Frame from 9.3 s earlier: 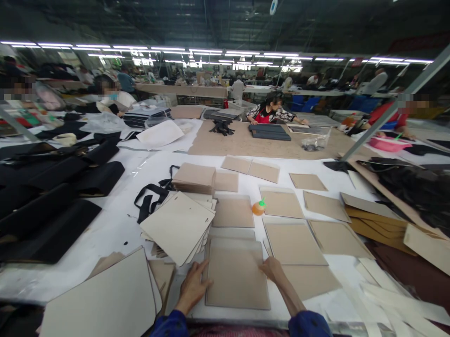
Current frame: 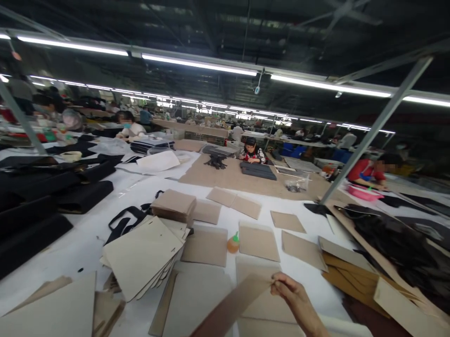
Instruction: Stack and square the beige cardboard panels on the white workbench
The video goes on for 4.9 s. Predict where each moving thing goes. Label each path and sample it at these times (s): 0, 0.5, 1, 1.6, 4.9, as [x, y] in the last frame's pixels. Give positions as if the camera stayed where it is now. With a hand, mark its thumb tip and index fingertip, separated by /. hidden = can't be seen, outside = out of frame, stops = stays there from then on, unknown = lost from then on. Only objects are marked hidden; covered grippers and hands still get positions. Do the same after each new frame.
beige cardboard panel: [236, 304] [239, 301] [218, 318] [198, 315] [198, 321]
right hand: [277, 280]/[272, 280] [273, 273]/[270, 268] [252, 300]/[250, 298] [228, 321]/[231, 303] [231, 329]/[229, 308]

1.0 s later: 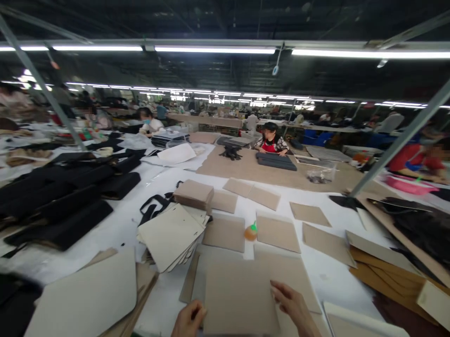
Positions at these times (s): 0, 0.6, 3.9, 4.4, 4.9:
beige cardboard panel: [239, 296] [220, 291] [220, 297] stops
left hand: [208, 304]/[200, 318] [189, 297]/[188, 307] [189, 302]/[191, 304] [188, 304]/[190, 304] unknown
right hand: [272, 285]/[270, 283] [249, 300]/[251, 285] [251, 308]/[249, 289] stops

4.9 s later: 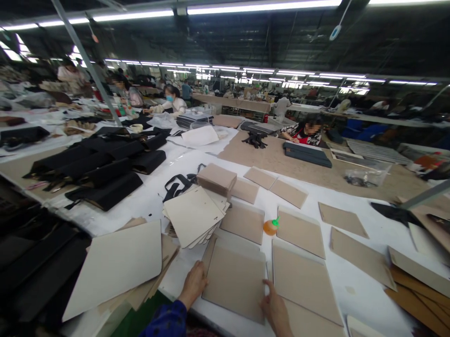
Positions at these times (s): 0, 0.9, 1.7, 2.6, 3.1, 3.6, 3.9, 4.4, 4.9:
right hand: [266, 300]/[264, 282] [266, 302]/[264, 283] [268, 303]/[264, 282] [276, 282]/[272, 275] [268, 264]/[264, 258] [248, 254]/[249, 251] stops

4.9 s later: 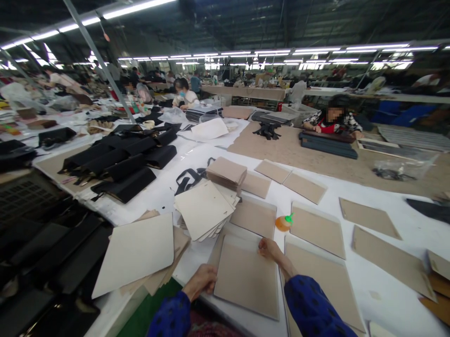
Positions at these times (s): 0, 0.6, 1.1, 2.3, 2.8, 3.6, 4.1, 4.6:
left hand: [216, 279]/[217, 278] [216, 281]/[217, 277] [217, 282]/[218, 280] [223, 283]/[228, 264] [219, 281]/[225, 260] [219, 281]/[224, 258] [219, 279]/[226, 261] [219, 283]/[226, 263]
right hand: [257, 247]/[260, 248] [257, 248]/[260, 248] [257, 247]/[260, 248] [261, 245]/[262, 244] [279, 312]/[276, 305] [281, 319]/[277, 298] stops

